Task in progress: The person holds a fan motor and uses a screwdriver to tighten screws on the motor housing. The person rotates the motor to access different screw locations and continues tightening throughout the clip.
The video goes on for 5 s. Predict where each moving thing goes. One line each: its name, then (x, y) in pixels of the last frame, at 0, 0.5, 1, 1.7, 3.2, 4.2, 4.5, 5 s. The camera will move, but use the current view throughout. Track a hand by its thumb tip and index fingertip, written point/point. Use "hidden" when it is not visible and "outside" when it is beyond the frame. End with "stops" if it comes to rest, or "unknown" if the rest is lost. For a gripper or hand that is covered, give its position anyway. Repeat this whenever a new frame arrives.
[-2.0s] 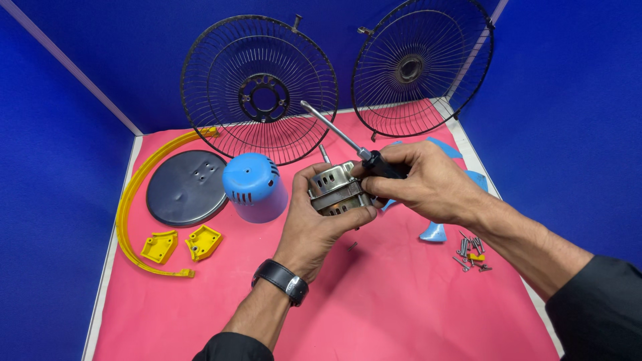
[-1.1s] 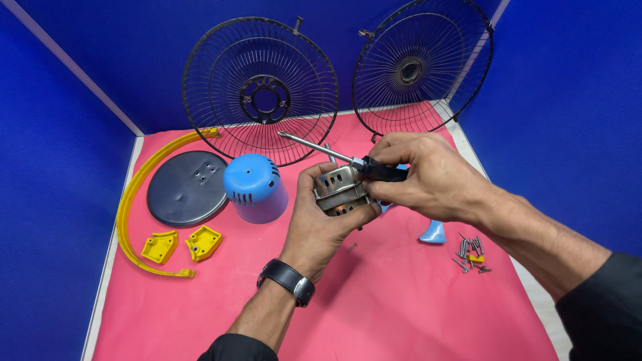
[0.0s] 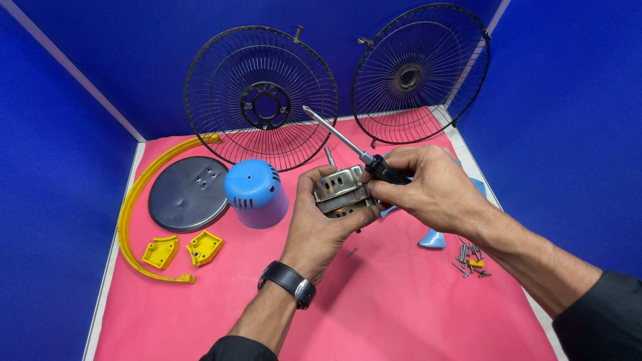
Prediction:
metal fan motor: (342, 194) (347, 195) (339, 194) (336, 188) (333, 192) (320, 207) (324, 213) (323, 229)
black-handled screwdriver: (367, 158) (359, 154) (363, 155) (367, 145) (363, 150) (365, 197) (364, 196) (356, 216)
left hand: (375, 213)/(336, 172) (379, 217)/(335, 177) (372, 211)/(323, 171) (369, 204)/(324, 167) (364, 210)/(321, 172) (328, 210)/(301, 190) (319, 207)/(307, 203) (322, 218)/(308, 218)
right hand: (374, 187)/(369, 183) (365, 179)/(386, 189) (354, 183)/(374, 191) (364, 169)/(365, 177) (356, 173)/(369, 185) (344, 213)/(347, 208) (345, 214)/(348, 210) (344, 232)/(345, 225)

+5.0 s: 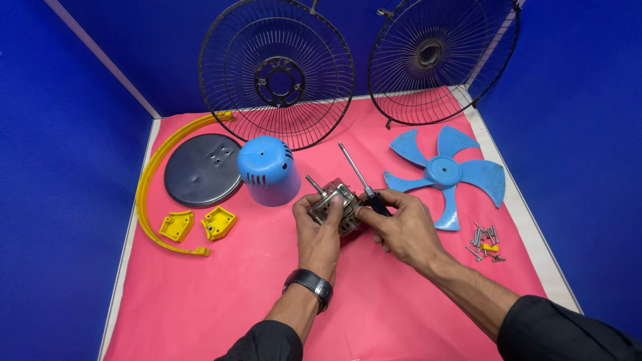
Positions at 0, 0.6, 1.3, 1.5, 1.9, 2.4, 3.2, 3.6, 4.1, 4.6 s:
metal fan motor: (337, 207) (334, 216) (342, 222) (340, 221) (334, 223) (330, 225) (328, 223) (326, 223) (335, 220) (351, 221)
black-handled screwdriver: (371, 195) (359, 197) (357, 197) (358, 196) (349, 197) (341, 201) (339, 198) (342, 197) (353, 200) (370, 199)
left hand: (337, 195)/(321, 196) (332, 219)/(313, 221) (327, 206)/(326, 196) (329, 204)/(327, 195) (324, 206)/(323, 199) (319, 211)/(314, 205) (316, 211)/(313, 202) (313, 205)/(311, 201) (327, 201)/(333, 194) (346, 202)/(342, 197)
right hand: (359, 210)/(360, 203) (356, 212)/(362, 203) (356, 211)/(360, 201) (356, 211)/(360, 201) (352, 215)/(355, 204) (344, 219)/(348, 201) (338, 217)/(345, 200) (337, 214)/(345, 203) (349, 218)/(356, 204) (368, 216)/(373, 203)

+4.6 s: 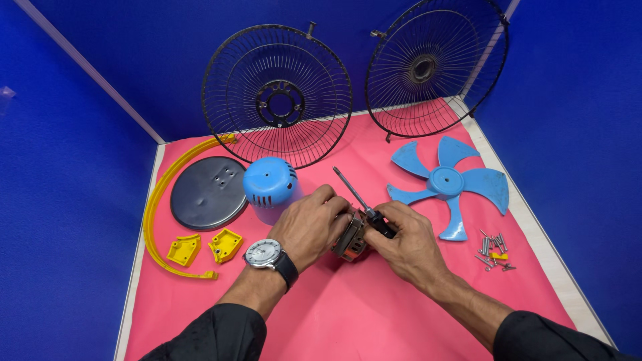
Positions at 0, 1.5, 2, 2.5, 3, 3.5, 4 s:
metal fan motor: (352, 235) (332, 222) stops
black-handled screwdriver: (370, 213) (365, 209) (399, 235) (402, 242) stops
left hand: (347, 216)/(343, 211) (338, 226)/(325, 211) stops
right hand: (369, 230)/(373, 216) (352, 225)/(352, 213) (404, 249)/(402, 229) (408, 262)/(407, 238) (410, 253)/(415, 237) (406, 256)/(418, 257) (410, 259)/(414, 250)

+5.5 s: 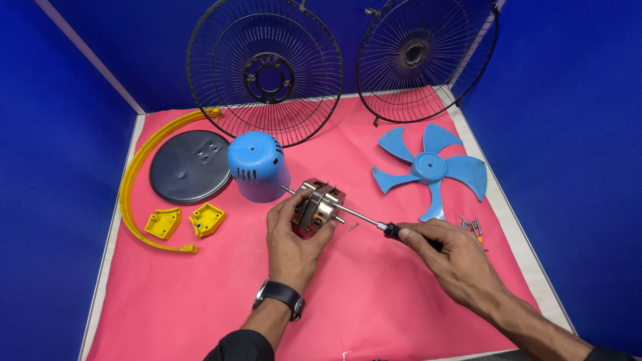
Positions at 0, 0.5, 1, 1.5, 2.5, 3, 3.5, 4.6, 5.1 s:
metal fan motor: (317, 207) (317, 207) (317, 207) (318, 207) (329, 177) stops
black-handled screwdriver: (384, 228) (380, 234) (382, 227) (383, 221) (392, 200) (394, 198) (393, 195) (387, 201) (384, 202)
left hand: (332, 226)/(308, 192) (334, 227)/(305, 194) (334, 227)/(305, 195) (336, 222)/(310, 189) (343, 196)/(328, 158) stops
right hand: (401, 237)/(403, 236) (400, 250)/(398, 236) (407, 256)/(415, 238) (409, 236)/(409, 222) (411, 223)/(417, 215) (418, 217)/(417, 216) (424, 208)/(421, 210) (413, 210)/(406, 219) (403, 219)/(406, 217)

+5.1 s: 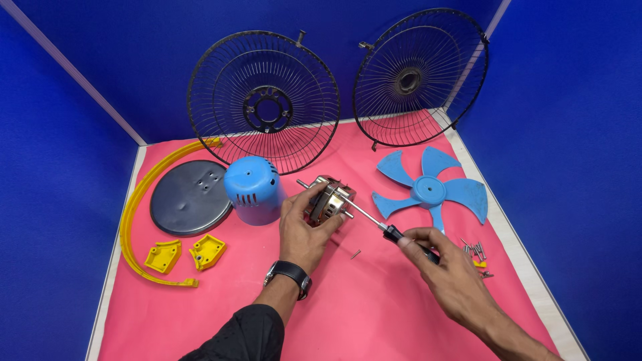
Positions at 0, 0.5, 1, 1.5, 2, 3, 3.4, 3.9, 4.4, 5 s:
right hand: (406, 247)/(409, 243) (408, 239)/(407, 246) (407, 247)/(415, 236) (397, 246)/(409, 238) (395, 249)/(408, 240) (402, 257)/(420, 231) (406, 256)/(422, 243) stops

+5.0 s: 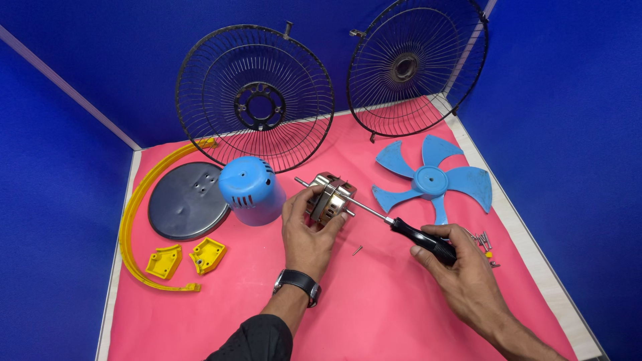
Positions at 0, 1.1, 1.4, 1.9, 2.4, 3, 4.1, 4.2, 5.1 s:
right hand: (415, 251)/(424, 238) (430, 239)/(427, 239) (412, 250)/(434, 238) (412, 254)/(429, 231) (420, 248)/(430, 225) (427, 245)/(444, 221) (419, 244)/(433, 222) (418, 244)/(426, 224) (419, 242)/(436, 218)

